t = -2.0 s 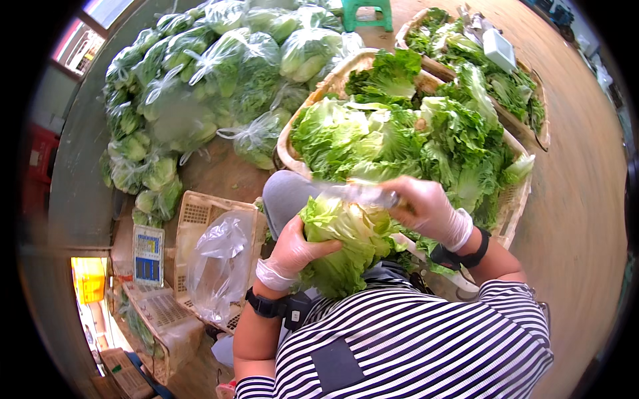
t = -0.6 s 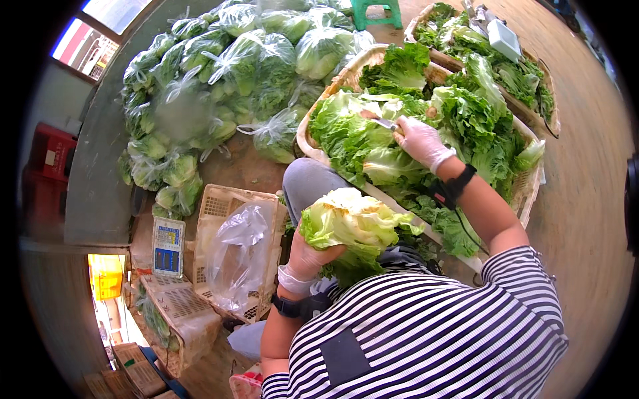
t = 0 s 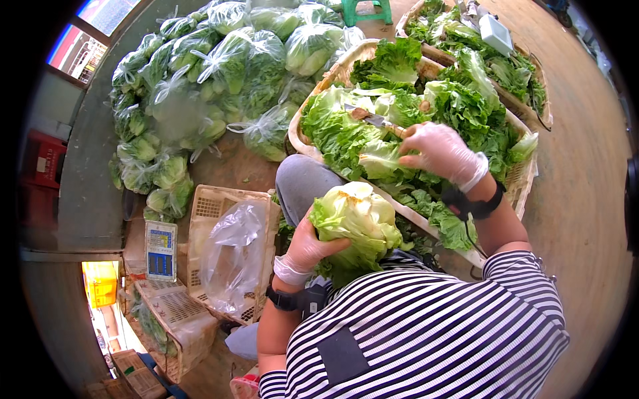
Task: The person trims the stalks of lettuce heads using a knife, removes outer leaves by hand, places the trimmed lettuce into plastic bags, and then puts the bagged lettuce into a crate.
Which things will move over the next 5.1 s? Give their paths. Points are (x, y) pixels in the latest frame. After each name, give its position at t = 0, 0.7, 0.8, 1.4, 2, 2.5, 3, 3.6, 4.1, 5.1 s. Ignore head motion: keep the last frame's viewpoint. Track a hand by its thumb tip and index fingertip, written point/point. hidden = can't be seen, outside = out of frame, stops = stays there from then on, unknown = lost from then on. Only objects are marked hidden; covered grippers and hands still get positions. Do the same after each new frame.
large lettuce head: (355, 227) (359, 231) (358, 226) (371, 229) (365, 234) (307, 171) (263, 209) (277, 239) (243, 231) (212, 246)
loose outer lettuce leaf: hidden (343, 174) (347, 142) (453, 132) hidden hidden hidden hidden hidden hidden
left hand: (350, 243)/(342, 201) (352, 234)/(300, 186) (347, 224)/(288, 184) (367, 226)/(353, 195) (351, 228)/(341, 200) (322, 219)/(331, 211) (266, 252)/(277, 206) (251, 254)/(261, 225) (238, 259)/(250, 229) (225, 268)/(231, 232)
right hand: (390, 164)/(392, 154) (383, 154)/(369, 162) (390, 154)/(376, 162) (443, 168)/(419, 174) (395, 165)/(388, 158) (381, 184)/(340, 188) (320, 243)/(297, 199) (307, 255)/(277, 221) (275, 212)/(266, 190) (280, 247)/(271, 239)

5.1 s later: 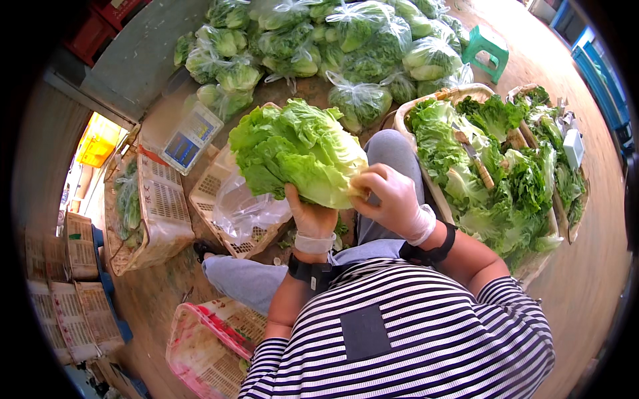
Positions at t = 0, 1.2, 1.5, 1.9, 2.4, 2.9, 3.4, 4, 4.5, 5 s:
large lettuce head: (298, 155) (257, 173) (270, 193) (287, 193) (278, 184) stops
elongated lettuce head: hidden hidden hidden hidden hidden (528, 175) (516, 156) (271, 199) (280, 178) (284, 189)
clear plastic bag: (248, 209) (248, 209) (268, 189) (259, 182) (277, 183) (272, 179) (276, 177) (261, 184) (251, 185) (249, 186)
left hand: (284, 186)/(305, 157) (229, 227)/(218, 235) (234, 220)/(238, 220) (226, 219)/(235, 212) (204, 214)/(211, 201) (208, 211)/(214, 200) (204, 198)/(219, 186) (184, 221)/(205, 197) (182, 224)/(215, 189) (181, 220)/(205, 193)
right hand: (359, 198)/(361, 185) (273, 176)/(257, 154) (275, 191)/(255, 186) (279, 182)/(273, 167) (527, 147)/(539, 145) (532, 187)/(539, 182) (533, 179)/(523, 163) (281, 196)/(255, 195) (267, 205)/(244, 195) (259, 181)/(252, 174)

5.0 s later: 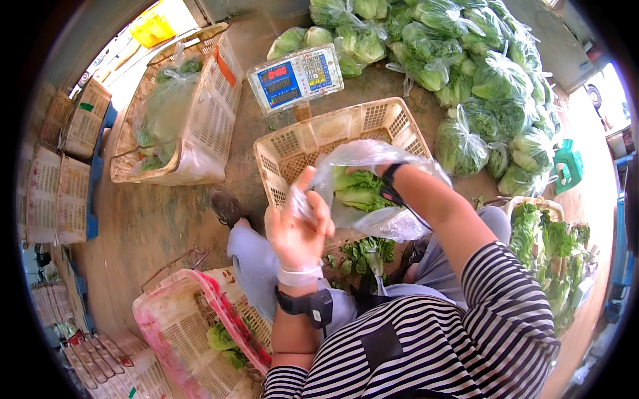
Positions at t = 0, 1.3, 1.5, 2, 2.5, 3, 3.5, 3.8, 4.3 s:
elongated lettuce head: (357, 188) (352, 160) stops
pale green lettuce head: (226, 342) (226, 342) (226, 342) (219, 338) (200, 366) (361, 353) (536, 323) hidden hidden
clear plastic bag: (365, 190) (377, 168) stops
brown lettuce stalk slice: hidden hidden hidden hidden hidden (304, 218) (547, 269) hidden hidden
left hand: (278, 201)/(319, 172) (247, 371)/(245, 370) (242, 356)/(246, 354) (228, 323)/(228, 345) (210, 369)/(210, 351) (316, 303)/(327, 242) (539, 294)/(529, 275) unknown

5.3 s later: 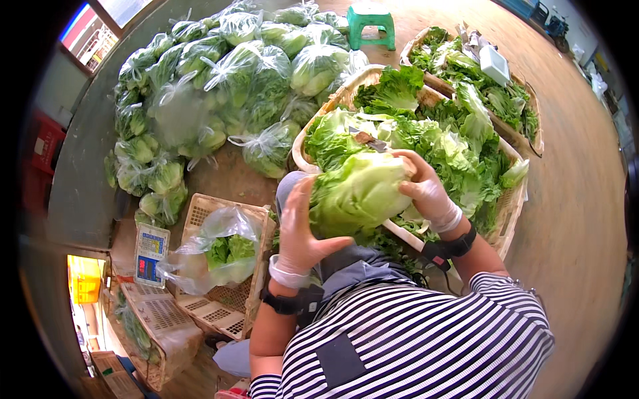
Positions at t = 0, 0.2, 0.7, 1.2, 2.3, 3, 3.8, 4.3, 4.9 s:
knife with wooden handle: (378, 146) (378, 146) (392, 146) (402, 146) (391, 219) (401, 221) (395, 164) stops
pale green lettuce head: (359, 194) (376, 186) (355, 249) (321, 260) (368, 252) (370, 255) (292, 252) (245, 254) (237, 253)
clear plastic bag: (217, 253) (217, 253) (217, 253) (217, 253) (217, 253) (217, 253) (217, 253) (204, 261) (224, 256)
brown lettuce stalk slice: (407, 167) (439, 170) (368, 217) (288, 232) (366, 213) (367, 210) hidden hidden hidden
left hand: (350, 235)/(311, 181) (308, 226)/(270, 185) (350, 263)/(356, 208) (285, 231)/(314, 221) (362, 237)/(366, 223) (365, 247)/(369, 228) (256, 248)/(269, 227) (187, 267)/(171, 278) (203, 308)/(193, 299)
right hand: (399, 186)/(389, 151) (431, 194)/(418, 153) (379, 175)/(378, 154) (405, 152)/(405, 141) (405, 229)/(402, 211) (411, 229)/(411, 217) (325, 249)/(306, 196) (246, 229)/(237, 249) (232, 255)/(248, 245)

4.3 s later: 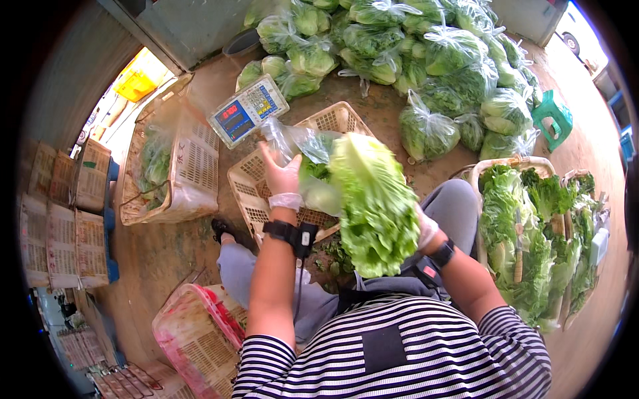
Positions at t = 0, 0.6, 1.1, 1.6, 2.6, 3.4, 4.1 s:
pale green lettuce head: (373, 204) (328, 180) (316, 183) (316, 173) hidden hidden (302, 187)
clear plastic bag: (308, 165) (336, 180) (330, 183) (329, 177) (314, 183) (325, 192) (321, 185)
left hand: (290, 156)/(259, 150) (270, 207)/(265, 189) (227, 217)/(242, 214) (264, 200)/(269, 196) (302, 191)/(307, 169) (305, 197)/(304, 211) (310, 212)/(316, 217)
right hand: (395, 187)/(371, 193) (327, 180)/(343, 184) (345, 200)/(343, 179) (396, 140)/(390, 136) (331, 171)/(317, 157) (353, 183)/(358, 190) (358, 135)/(352, 133)

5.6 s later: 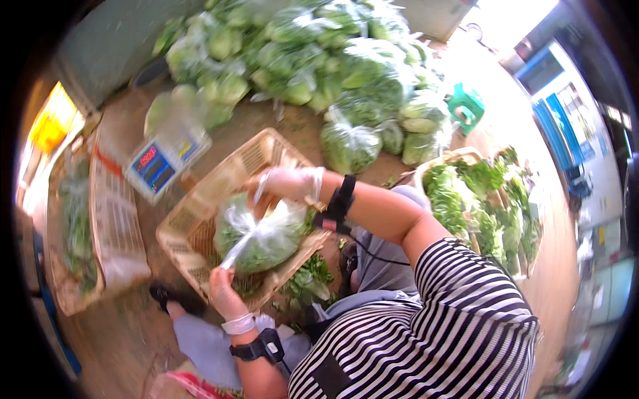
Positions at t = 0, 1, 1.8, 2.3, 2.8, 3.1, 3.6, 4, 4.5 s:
bunch of lettuce leaf scraps: outside outside outside (241, 388) (201, 374) (224, 361) (236, 385) (231, 381) outside
left hand: (221, 268)/(229, 266) (219, 374)/(211, 370) outside (247, 384)/(247, 394) (231, 363)/(219, 361) (257, 350)/(237, 339) (274, 374)/(251, 370) (258, 378)/(250, 376) (241, 392)/(219, 389)
right hand: (250, 185)/(253, 205) (367, 54)/(358, 49) (244, 343)/(236, 350) (254, 351)/(249, 354) (261, 354)/(256, 354) (259, 355)/(254, 357) (261, 350)/(253, 357) (255, 358)/(247, 363) outside/(212, 384)

